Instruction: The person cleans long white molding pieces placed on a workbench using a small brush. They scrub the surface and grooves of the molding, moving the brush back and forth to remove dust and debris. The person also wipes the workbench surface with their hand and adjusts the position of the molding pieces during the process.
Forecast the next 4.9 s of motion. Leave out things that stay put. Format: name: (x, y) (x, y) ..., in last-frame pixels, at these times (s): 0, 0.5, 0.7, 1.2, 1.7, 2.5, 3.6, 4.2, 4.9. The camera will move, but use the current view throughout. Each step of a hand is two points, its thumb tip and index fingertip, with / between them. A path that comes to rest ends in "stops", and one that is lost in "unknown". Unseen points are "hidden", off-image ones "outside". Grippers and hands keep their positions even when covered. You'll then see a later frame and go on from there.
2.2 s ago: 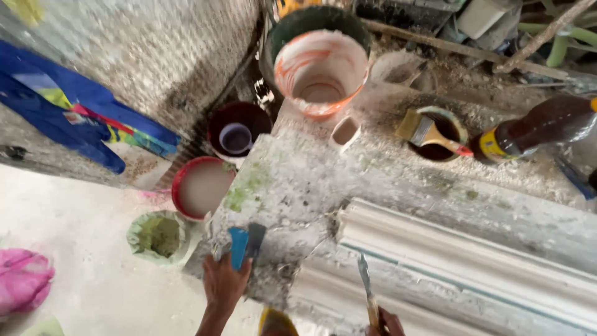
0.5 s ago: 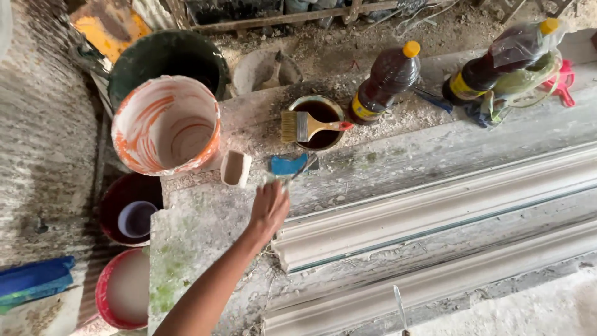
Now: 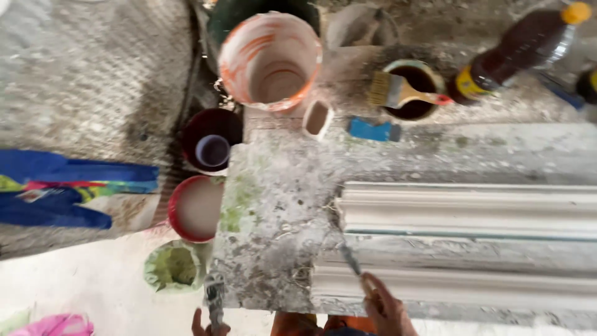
putty knife with yellow and white handle: (215, 310) (241, 286) (238, 290) (246, 302) (247, 317) (247, 315) (245, 314) (221, 314) (221, 288)
putty knife with red handle: (358, 272) (253, 286) (222, 301) outside (223, 311) outside (224, 329) (225, 321) (231, 329)
left hand: (229, 329)/(213, 310) (223, 324)/(220, 306) (242, 327)/(244, 307) (242, 311)/(250, 326) (244, 318)/(247, 333) (243, 321)/(248, 333) (240, 318)/(249, 326) (210, 324)/(207, 325) (218, 277)/(211, 263)
right hand: (369, 302)/(368, 276) (254, 308)/(255, 284) (217, 317)/(227, 296) outside (219, 319)/(227, 307) outside outside/(230, 317) outside/(229, 322) outside/(229, 319)

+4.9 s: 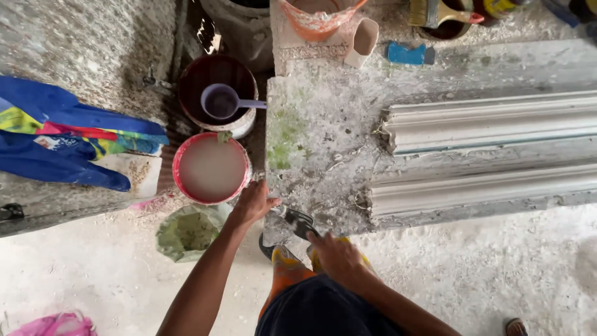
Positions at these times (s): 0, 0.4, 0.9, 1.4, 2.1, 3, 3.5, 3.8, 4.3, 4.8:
putty knife with yellow and white handle: (285, 213) (281, 221) (196, 250) (201, 257) (206, 277) (310, 253) (314, 250) (313, 249) (307, 248) (304, 241)
putty knife with red handle: (317, 240) (300, 238) (294, 239) (278, 199) (269, 210) (308, 269) (312, 234) (314, 231) (310, 252) (309, 221)
left hand: (280, 203)/(266, 192) (275, 207)/(262, 200) (193, 270)/(189, 268) (197, 280)/(209, 282) (204, 283)/(211, 273) (301, 249)/(314, 262) (305, 251)/(316, 261) (306, 251)/(316, 261) (298, 250)/(309, 253) (297, 249)/(308, 260)
right hand: (320, 252)/(312, 232) (302, 250)/(298, 231) (289, 234)/(292, 240) (276, 208)/(275, 191) (272, 215)/(277, 213) (307, 223)/(312, 217) (306, 240)/(312, 233) (306, 250)/(313, 232) (308, 252)/(311, 229) (306, 231)/(311, 224)

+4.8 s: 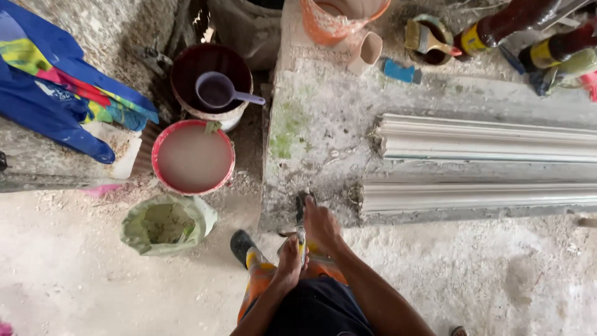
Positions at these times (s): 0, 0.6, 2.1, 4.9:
putty knife with yellow and white handle: (301, 231) (298, 235) (274, 211) hidden
putty knife with red handle: (311, 210) (318, 220) (317, 223) hidden
left hand: (295, 239)/(305, 250) (289, 242)/(299, 252) (272, 210)/(257, 201) unknown
right hand: (309, 220)/(312, 214) (311, 224)/(312, 214) (316, 241)/(306, 218) unknown

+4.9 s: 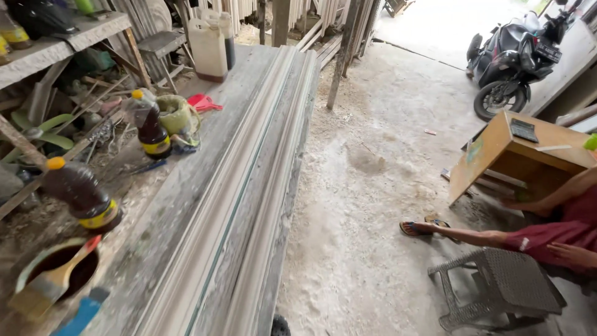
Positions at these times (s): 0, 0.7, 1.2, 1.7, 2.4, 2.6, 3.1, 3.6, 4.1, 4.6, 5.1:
putty knife with yellow and white handle: hidden (233, 165) (215, 173) stops
putty knife with red handle: hidden hidden (406, 314) outside (330, 203) (321, 211) (270, 299) (271, 286) (314, 213) outside (324, 200)

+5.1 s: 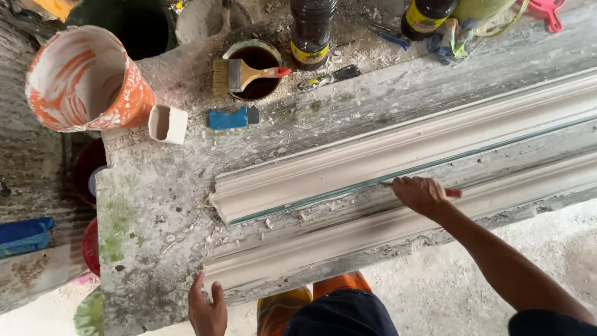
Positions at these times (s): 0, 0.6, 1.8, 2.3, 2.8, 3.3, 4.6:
putty knife with red handle: (420, 189) (238, 247) (276, 221) (376, 215) (224, 257) (389, 205) (280, 233)
left hand: (216, 285)/(199, 276) (212, 280)/(196, 270) (213, 287)/(198, 281) (153, 300)/(156, 334) (154, 308)/(159, 329) (156, 301)/(154, 327) (153, 309)/(151, 330)
right hand: (393, 190)/(400, 188) (226, 261)/(225, 247) (271, 232)/(260, 224) (363, 222)/(357, 216) (206, 270)/(212, 268) (374, 212)/(358, 203) (269, 244)/(251, 245)

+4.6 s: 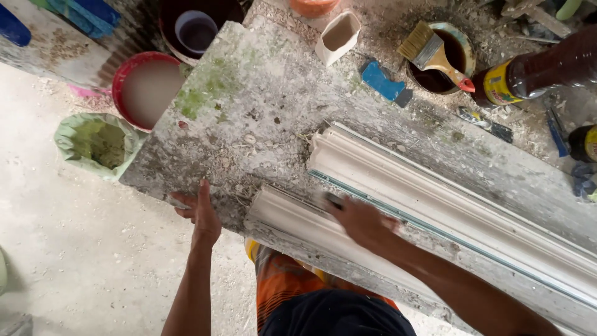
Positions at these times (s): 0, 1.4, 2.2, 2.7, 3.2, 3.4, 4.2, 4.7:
putty knife with red handle: (359, 213) (351, 210) (310, 183) (384, 218) (316, 193) (283, 189) (185, 146) (181, 153)
left hand: (202, 183)/(172, 195) (207, 184)/(177, 194) (206, 177)/(175, 188) (204, 177)/(180, 188) (200, 176)/(188, 181) (209, 182)/(186, 192) (219, 191)/(184, 200) (230, 200)/(187, 205)
right hand: (340, 213)/(323, 200) (341, 210)/(334, 203) (297, 182)/(297, 167) (368, 217)/(356, 203) (303, 191)/(304, 191) (276, 186)/(274, 169) (185, 152)/(185, 137) (187, 161)/(173, 147)

